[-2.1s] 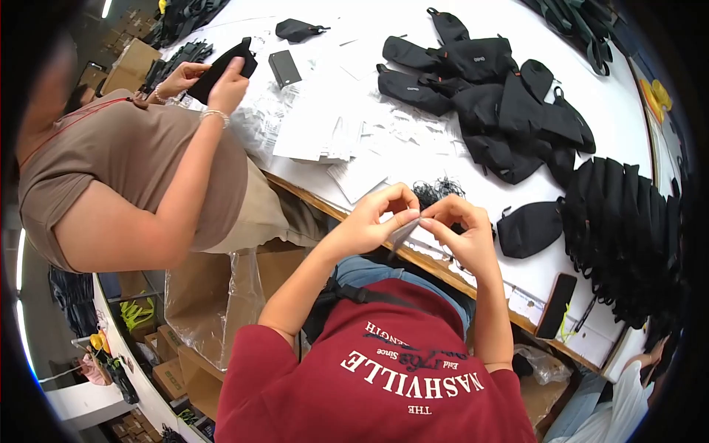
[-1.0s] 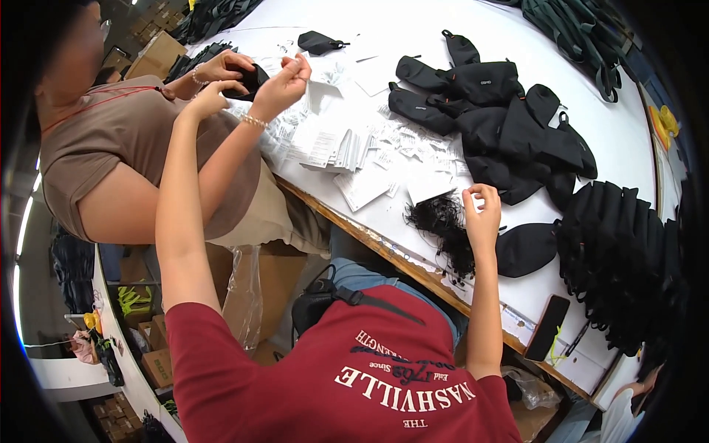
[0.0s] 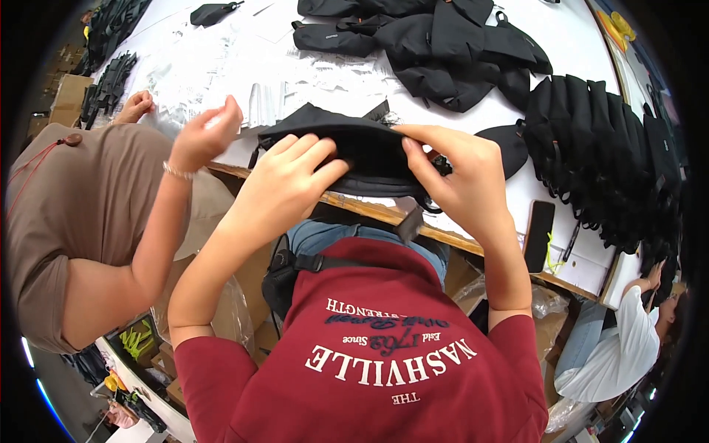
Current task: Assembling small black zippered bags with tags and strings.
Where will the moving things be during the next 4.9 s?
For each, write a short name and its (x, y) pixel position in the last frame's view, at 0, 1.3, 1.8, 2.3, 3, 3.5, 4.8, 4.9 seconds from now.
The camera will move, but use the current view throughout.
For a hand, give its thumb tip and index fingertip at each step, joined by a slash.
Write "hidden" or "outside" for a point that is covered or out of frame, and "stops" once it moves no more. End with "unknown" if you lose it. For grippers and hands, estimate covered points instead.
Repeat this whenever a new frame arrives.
black zippered pouch: (352, 153) (324, 179) (310, 199) (354, 231) (349, 232) (360, 239) (364, 201) (365, 198)
black and white hang tags with string: (411, 224) (389, 237) (480, 214) (439, 140) (407, 158) hidden (384, 217) (384, 216)
left hand: (319, 187)/(340, 163) (291, 198)/(288, 185) (282, 207)/(284, 196) (324, 238)/(332, 226) (321, 242)/(326, 229) (355, 263)/(355, 246) (338, 209)/(298, 166) (341, 210)/(313, 169)
right hand: (410, 146)/(406, 133) (385, 207)/(381, 189) (472, 227)/(467, 200) (452, 141)/(422, 144) (412, 169)/(424, 181) (379, 252)/(385, 244) (412, 244)/(419, 234) (410, 243)/(417, 233)

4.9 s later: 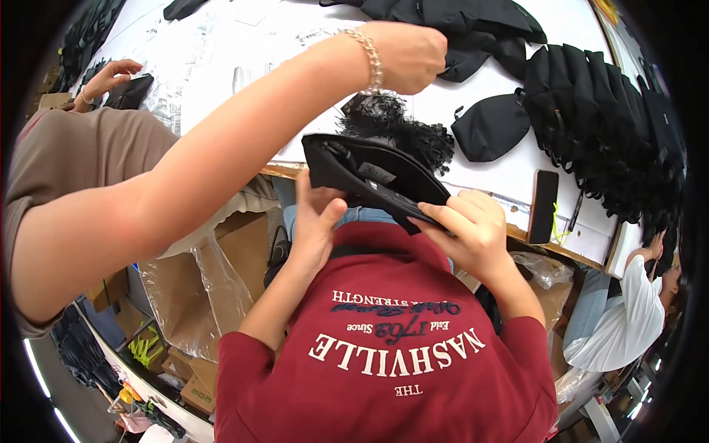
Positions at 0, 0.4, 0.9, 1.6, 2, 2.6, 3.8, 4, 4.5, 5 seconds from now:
black zippered pouch: (371, 177) (373, 159) (391, 185) (383, 214) (380, 216) (356, 159) (346, 144) (346, 142) (342, 142) (409, 191)
left hand: (344, 192)/(308, 150) (357, 152)/(362, 138) (381, 180)/(388, 168) (383, 147)/(394, 148) (385, 141)/(395, 145) (313, 68)/(337, 66) (279, 64)/(300, 57) (280, 67)/(302, 60) (261, 70)/(283, 61) (320, 141)/(324, 111)
right hand: (419, 222)/(427, 211) (433, 204)/(437, 222) (422, 162)/(431, 123) (415, 155)/(411, 154) (405, 166)/(410, 148) (394, 216)/(390, 211) (407, 233)/(422, 185) (408, 236)/(430, 185) (422, 221)/(442, 183) (444, 202)/(439, 163)

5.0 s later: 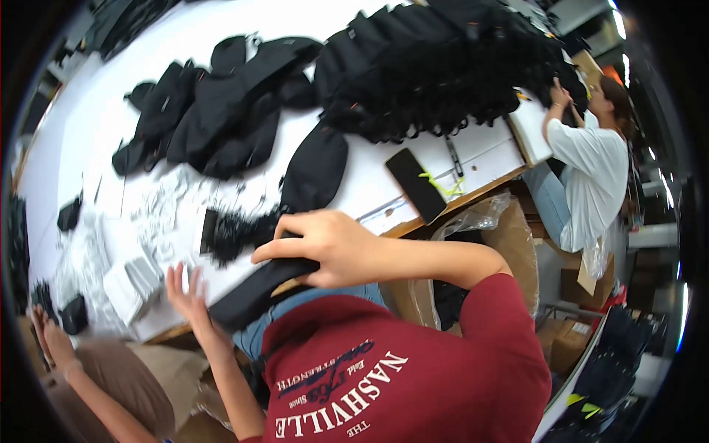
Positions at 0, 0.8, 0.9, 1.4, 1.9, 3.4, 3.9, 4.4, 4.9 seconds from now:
black zippered pouch: (264, 288) outside outside (416, 1) stops
black zippered pouch: hidden hidden hidden hidden hidden hidden (194, 133) (194, 133) (158, 215)
black and white hang tags with string: (205, 230) (205, 230) (205, 230) (205, 230) (192, 232) (260, 320) (289, 276) (299, 236) (302, 246)
left hand: (194, 293)/(189, 265) (147, 287)/(118, 284) (154, 295)/(123, 293) (147, 283)/(119, 292) (195, 249)/(166, 240) (255, 304)/(254, 297) (276, 249)/(273, 243) (178, 147)/(174, 156) (114, 206)/(123, 191)
right hand: (296, 275)/(261, 258) outside outside (297, 133)/(299, 124) (257, 186)/(259, 173) (265, 303)/(266, 297) (287, 244)/(283, 253) (307, 217)/(302, 226) (310, 229)/(308, 239)

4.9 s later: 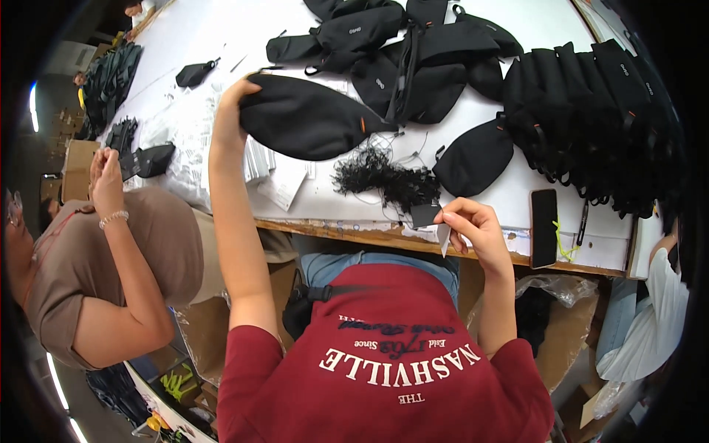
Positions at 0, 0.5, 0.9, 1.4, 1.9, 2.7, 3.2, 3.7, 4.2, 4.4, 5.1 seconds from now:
black zippered pouch: (305, 117) (331, 161) (323, 185) (315, 196) (314, 199) (320, 197) (320, 198) (327, 205) (340, 225) (341, 231) (351, 278)
black and white hang tags with string: (432, 223) (406, 232) (362, 229) (352, 242) (354, 239) (363, 234) (364, 232) (355, 279) hidden hidden hidden
left hand: (258, 87)/(273, 78) (373, 197)/(382, 181) (346, 234)/(339, 229) (313, 237)/(314, 237) (339, 240)/(339, 236) (353, 251)/(351, 251) (356, 253)/(352, 253) (351, 288)/(346, 284) (317, 230)/(321, 219) (328, 248)/(334, 235) (328, 294)/(326, 282)
right hand: (448, 212)/(439, 219) (417, 230)/(411, 232) (365, 229)/(363, 222) (368, 234)/(369, 227) (368, 240)/(366, 226) (368, 245)/(371, 228) (365, 248)/(368, 232) (364, 209)/(358, 217) (361, 230)/(371, 226) (362, 233)/(372, 226) (401, 297)/(390, 257)

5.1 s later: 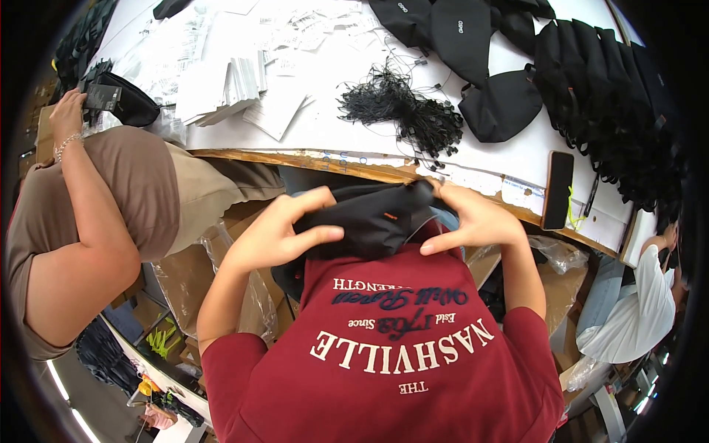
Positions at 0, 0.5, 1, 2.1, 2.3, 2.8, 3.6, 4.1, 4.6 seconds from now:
black zippered pouch: (363, 219) (352, 225) (355, 245) (401, 221) (403, 217) (398, 221) (417, 160) (381, 144) (371, 148)
black and white hang tags with string: hidden (502, 206) (415, 125) (395, 213) hidden hidden hidden hidden hidden
left hand: (335, 238)/(332, 223) (336, 248)/(345, 240) (348, 271)/(342, 266) (379, 225)/(383, 212) (383, 221)/(396, 212) (376, 224)/(385, 213) (365, 31)/(363, 23) (345, 125)/(341, 89) (318, 116)/(321, 90)
right hand: (423, 246)/(409, 197) (494, 222)/(486, 177) (429, 126)/(414, 150) (412, 223)/(414, 211) (428, 222)/(426, 209) (418, 227)/(423, 215) (450, 197)/(453, 188) (432, 179)/(436, 171) (452, 157)/(456, 172)

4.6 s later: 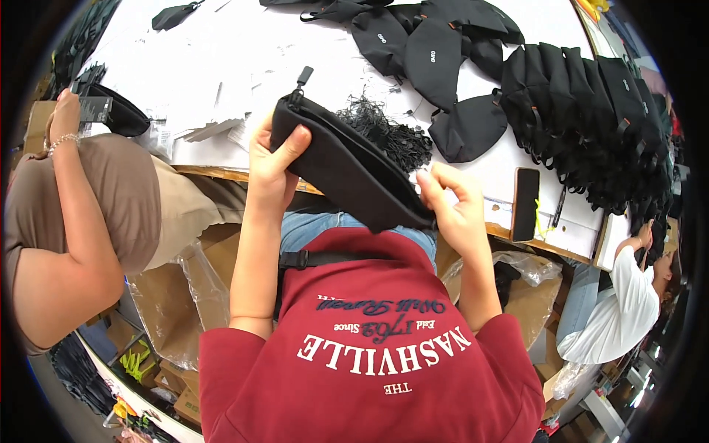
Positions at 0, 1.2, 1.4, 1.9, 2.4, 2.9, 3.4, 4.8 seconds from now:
black zippered pouch: (349, 166) (305, 179) (318, 161) (343, 174) (389, 190) (649, 93) (627, 86) (601, 54)
black and white hang tags: hidden hidden hidden hidden hidden (189, 102) (194, 98) (269, 144)
left hand: (304, 134)/(308, 112) (265, 89)/(282, 111) (263, 98)/(283, 93) (309, 176)/(292, 148) (331, 209)/(330, 178) (195, 119)/(171, 106) (208, 114)/(175, 99) (282, 156)/(265, 140)
right hand: (422, 174)/(426, 189) (369, 250)/(367, 241) (379, 204)/(386, 171) (435, 158)/(405, 131) (434, 208)/(427, 183) (634, 101)/(639, 98) (622, 92)/(637, 92) (329, 101)/(332, 97)

